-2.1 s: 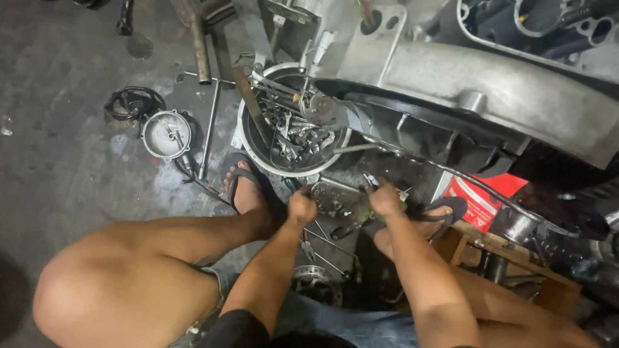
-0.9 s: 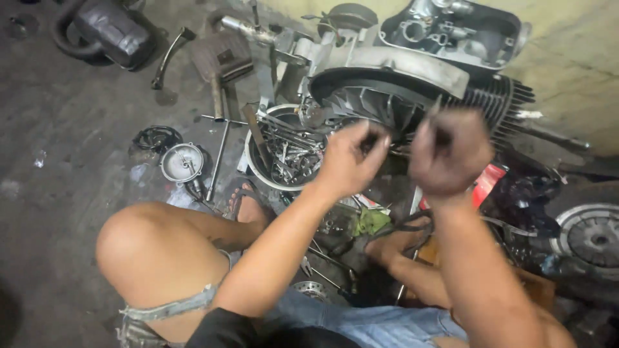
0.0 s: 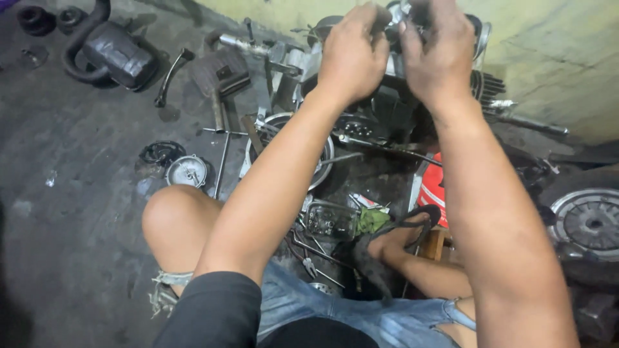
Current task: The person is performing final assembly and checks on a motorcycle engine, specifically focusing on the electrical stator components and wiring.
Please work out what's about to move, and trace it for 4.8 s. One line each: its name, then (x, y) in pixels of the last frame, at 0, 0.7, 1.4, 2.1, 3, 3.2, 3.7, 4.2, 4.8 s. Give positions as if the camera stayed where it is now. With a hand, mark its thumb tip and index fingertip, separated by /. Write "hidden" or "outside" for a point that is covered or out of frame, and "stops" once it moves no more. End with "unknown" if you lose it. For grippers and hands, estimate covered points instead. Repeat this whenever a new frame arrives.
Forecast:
left hand: (378, 40)/(384, 19) (378, 43)/(381, 30) (380, 42)/(379, 33) (369, 45)/(380, 24) (332, 53)/(326, 50) (331, 50)/(331, 39) (326, 56)/(324, 49) (348, 107)/(331, 72) (279, 70)/(284, 52)
right hand: (408, 27)/(412, 13) (401, 28)/(405, 24) (443, 33)/(443, 26) (409, 34)/(405, 16) (417, 31)/(420, 25) (418, 30)/(419, 22) (417, 35)/(416, 19) (409, 44)/(407, 30) (290, 84)/(283, 67)

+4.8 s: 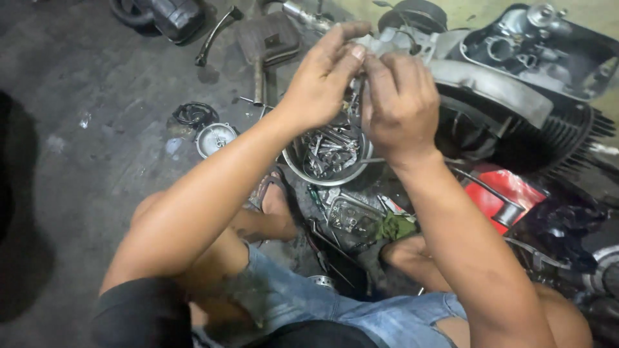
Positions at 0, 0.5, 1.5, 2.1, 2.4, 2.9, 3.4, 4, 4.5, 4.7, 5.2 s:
ignition coil with black cable: (192, 117) (192, 117) (179, 110) (251, 96) (302, 89) (393, 134) (394, 132) (417, 117) (433, 111) (415, 100) (399, 117)
left hand: (358, 57)/(368, 34) (268, 85)/(266, 77) (178, 108)/(167, 109) (236, 81)/(234, 86) (290, 70)/(291, 68) (386, 104)/(382, 126) (371, 115)/(387, 103) (391, 64)/(385, 74) (454, 58)/(444, 71) (419, 40)/(414, 38) (328, 101)/(346, 103)
right hand: (368, 78)/(367, 56) (278, 88)/(283, 79) (201, 113)/(209, 105) (238, 97)/(249, 80) (293, 100)/(312, 80) (390, 160)/(413, 118) (376, 191)/(430, 121) (437, 100)/(473, 61) (435, 136)/(461, 110) (442, 121)/(470, 101) (436, 109)/(458, 97)

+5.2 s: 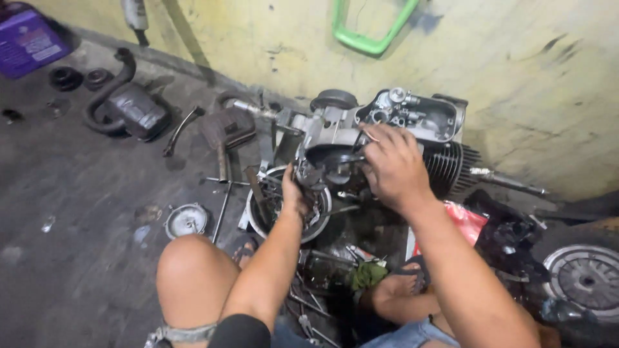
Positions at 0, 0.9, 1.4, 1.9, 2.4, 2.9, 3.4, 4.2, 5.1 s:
ignition coil with black cable: (339, 168) (343, 172) (354, 152) (356, 134) (354, 126) (360, 111) (366, 143) (329, 136) (345, 134)
scooter engine with fan and finned cylinder: (387, 143) (393, 139) (402, 128) (401, 123) (400, 119) stops
left hand: (291, 162)/(307, 162) (329, 172)/(344, 172) (344, 178)/(350, 180) (340, 188)/(352, 182) (345, 183)/(355, 179) (358, 137)/(350, 117) (342, 132)/(348, 118) (343, 144)/(314, 123) (362, 141)/(331, 127)
right hand: (359, 159)/(370, 150) (374, 141)/(376, 133) (374, 97)/(386, 102) (384, 76)/(385, 77) (383, 68)/(385, 68) (400, 100)/(392, 78) (384, 156)/(378, 150) (340, 203)/(341, 181) (365, 198)/(374, 180)

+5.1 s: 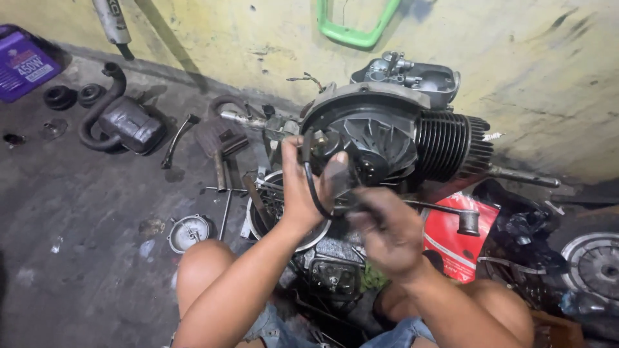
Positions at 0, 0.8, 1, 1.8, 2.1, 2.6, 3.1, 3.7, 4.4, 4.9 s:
ignition coil with black cable: (324, 147) (306, 154) (310, 153) (333, 163) (344, 173) (357, 200) (303, 192) (221, 108) (291, 133) (323, 156)
left hand: (342, 151)/(311, 140) (305, 142)/(295, 132) (302, 147)/(292, 124) (307, 147)/(323, 146) (305, 155)/(333, 159) (350, 219)/(357, 188) (277, 226)/(326, 182) (217, 102)/(209, 83) (288, 137)/(277, 106) (321, 155)/(320, 136)
right hand: (350, 211)/(358, 191) (396, 189)/(386, 188) (424, 171)/(416, 183) (374, 218)/(380, 177) (418, 176)/(409, 166) (382, 106)/(432, 67) (425, 134)/(431, 136) (440, 121)/(438, 110) (468, 113)/(468, 88) (347, 165)/(350, 153)

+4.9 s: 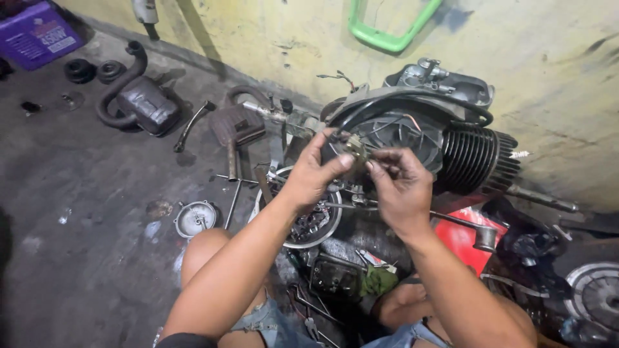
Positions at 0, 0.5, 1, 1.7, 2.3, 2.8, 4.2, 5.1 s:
ignition coil with black cable: (346, 153) (351, 183) (355, 184) (336, 171) (335, 160) (340, 152) (364, 178) (363, 187)
left hand: (345, 152)/(345, 132) (353, 165)/(359, 158) (353, 165)/(365, 152) (326, 145)/(342, 142) (334, 170)/(332, 143) (359, 176)/(341, 136) (383, 200)/(364, 159) (380, 215)/(367, 170)
right hand: (369, 164)/(373, 153) (373, 182)/(377, 175) (380, 187)/(390, 181) (360, 182)/(364, 180) (347, 177)/(355, 168) (362, 172)/(367, 162) (389, 184)/(388, 178) (387, 194)/(390, 188)

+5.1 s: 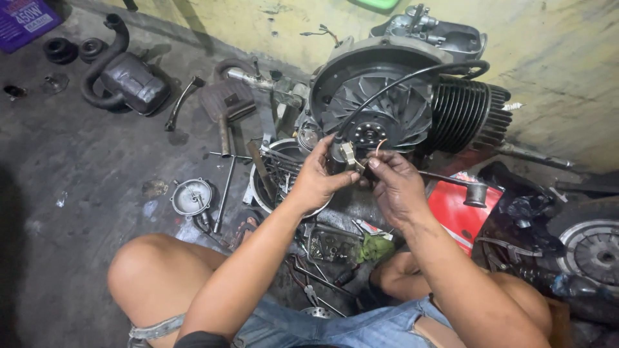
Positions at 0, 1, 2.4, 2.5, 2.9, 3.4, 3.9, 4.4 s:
ignition coil with black cable: (343, 154) (348, 195) (338, 174) (336, 174) (330, 167) (325, 168) (332, 172) (328, 172)
clear plastic parts tray: (335, 245) (335, 245) (366, 221) (366, 219) (371, 207) (368, 210) (367, 215) (364, 219)
left hand: (362, 181)/(348, 136) (359, 209)/(344, 185) (353, 205)/(341, 160) (351, 203)/(337, 157) (350, 194)/(325, 147) (338, 193)/(322, 149) (335, 197)/(333, 156) (334, 197)/(333, 157)
right hand: (368, 160)/(371, 153) (370, 213)/(368, 217) (402, 204)/(395, 208) (401, 200)/(396, 206) (411, 195)/(404, 194) (403, 200)/(399, 186) (394, 201)/(390, 176) (376, 239)/(374, 212)

